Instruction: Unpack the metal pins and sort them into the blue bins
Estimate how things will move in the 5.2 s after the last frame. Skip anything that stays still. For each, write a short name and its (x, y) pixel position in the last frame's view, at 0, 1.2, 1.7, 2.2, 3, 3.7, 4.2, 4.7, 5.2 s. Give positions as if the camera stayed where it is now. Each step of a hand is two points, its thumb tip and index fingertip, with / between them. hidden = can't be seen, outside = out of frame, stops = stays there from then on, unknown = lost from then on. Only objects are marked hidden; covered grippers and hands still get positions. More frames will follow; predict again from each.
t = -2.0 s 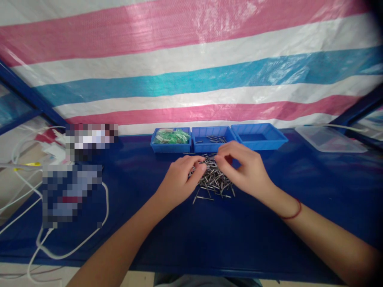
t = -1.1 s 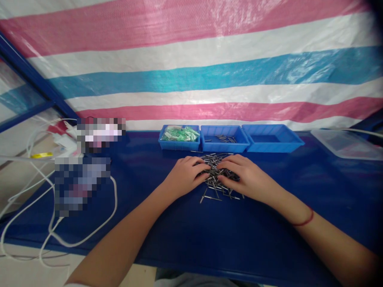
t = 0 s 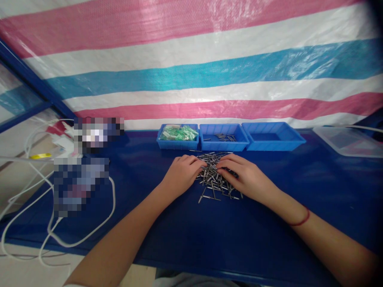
thin metal pin: hidden hidden hidden hidden hidden (218, 169) (221, 167) (222, 173) (222, 140)
left hand: (203, 170)/(205, 167) (199, 169)/(200, 168) (201, 167)/(199, 168) (199, 167)/(197, 170) (203, 161)/(198, 163) (217, 171)/(219, 172) (215, 171)/(218, 169) (220, 178)/(222, 182) (203, 164)/(204, 156)
right hand: (221, 171)/(215, 170) (224, 170)/(217, 171) (223, 171)/(217, 172) (222, 172)/(217, 174) (218, 175)/(213, 167) (218, 176)/(216, 182) (223, 173)/(224, 171) (225, 174)/(237, 184) (225, 143)/(225, 144)

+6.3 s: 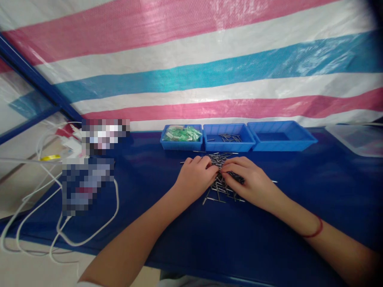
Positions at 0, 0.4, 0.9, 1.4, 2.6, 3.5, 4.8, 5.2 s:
thin metal pin: hidden hidden (224, 170) (226, 168) (223, 139) hidden hidden hidden
left hand: (217, 174)/(213, 173) (220, 173)/(215, 173) (225, 173)/(224, 172) (221, 170)/(223, 169) (210, 171)/(211, 171) (197, 166)/(202, 166) (217, 170)/(215, 169) (218, 170)/(215, 170)
right hand: (225, 174)/(221, 175) (224, 174)/(222, 173) (225, 176)/(220, 175) (227, 172)/(228, 169) (226, 141)/(223, 137) (243, 168)/(235, 169) (236, 171)/(231, 172) (235, 172)/(230, 172)

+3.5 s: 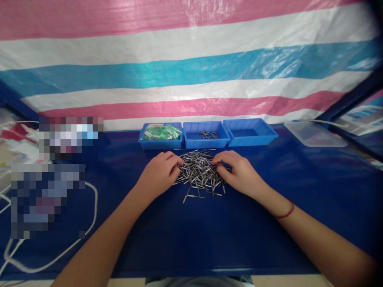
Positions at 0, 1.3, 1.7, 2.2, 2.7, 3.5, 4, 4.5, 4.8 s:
thin metal pin: hidden hidden hidden (205, 169) (208, 168) (206, 132) hidden hidden hidden
left hand: (177, 166)/(182, 166) (195, 168)/(195, 168) (197, 168)/(194, 169) (206, 170)/(202, 171) (204, 172)/(205, 172) (174, 166)/(183, 165) (203, 171)/(207, 166) (199, 171)/(203, 165) (203, 172)/(204, 171)
right hand: (219, 165)/(212, 166) (213, 168)/(208, 170) (212, 169)/(207, 170) (208, 175)/(204, 174) (212, 172)/(211, 170) (209, 134)/(208, 131) (215, 159)/(210, 160) (206, 164)/(206, 165) (209, 167)/(207, 166)

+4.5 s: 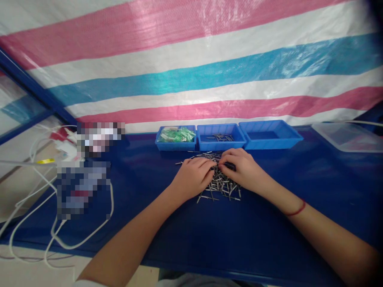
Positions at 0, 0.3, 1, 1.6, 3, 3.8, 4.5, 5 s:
thin metal pin: hidden (219, 166) (214, 174) (217, 166) hidden hidden hidden hidden
thin metal pin: hidden hidden hidden hidden hidden (221, 160) (218, 168) (218, 157)
left hand: (214, 173)/(217, 167) (218, 173)/(219, 173) (220, 178)/(220, 178) (216, 171)/(216, 172) (229, 156)/(226, 162) (220, 163)/(221, 166) (227, 172)/(227, 175) (215, 161)/(215, 158)
right hand: (221, 166)/(220, 167) (224, 168)/(222, 168) (219, 176)/(215, 173) (222, 171)/(216, 168) (245, 144)/(242, 137) (227, 161)/(226, 162) (223, 171)/(217, 169) (225, 160)/(223, 164)

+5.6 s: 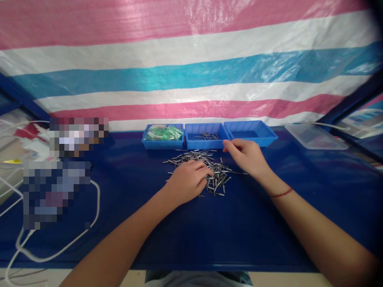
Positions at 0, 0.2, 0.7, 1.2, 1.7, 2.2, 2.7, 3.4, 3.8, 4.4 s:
thin metal pin: hidden hidden hidden hidden (212, 155) (207, 161) (212, 161) (210, 133) hidden hidden
left hand: (207, 178)/(214, 177) (220, 173)/(222, 173) (226, 170)/(223, 174) (228, 161)/(223, 159) (209, 155)/(212, 153) (206, 161)/(209, 160) (207, 162)/(209, 161) (196, 152)/(196, 143) (220, 179)/(219, 179) (239, 177)/(236, 176)
right hand: (225, 143)/(225, 155) (224, 144)/(225, 155) (222, 148)/(228, 160) (225, 146)/(224, 154) (213, 159)/(210, 171) (205, 164)/(205, 176) (211, 165)/(212, 165) (213, 133)/(214, 135) (227, 144)/(224, 143) (232, 148)/(227, 149)

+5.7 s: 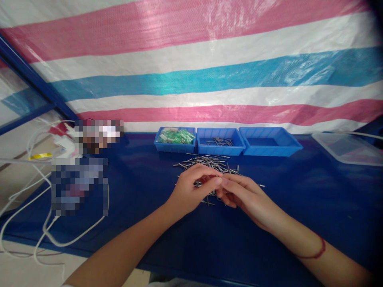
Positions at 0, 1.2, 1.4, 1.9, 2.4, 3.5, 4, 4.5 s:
thin metal pin: (221, 178) (230, 140) (218, 141) hidden hidden hidden hidden hidden
left hand: (220, 181)/(222, 177) (201, 163)/(203, 158) (190, 159)/(193, 154) (177, 167)/(181, 169) (186, 171)/(189, 172) (185, 165)/(191, 165) (190, 167)/(195, 165) (191, 176)/(192, 177)
right hand: (219, 180)/(219, 195) (229, 144)/(230, 155) (223, 141)/(224, 142) (228, 161)/(224, 163) (221, 169)/(216, 161) (221, 171)/(215, 168) stops

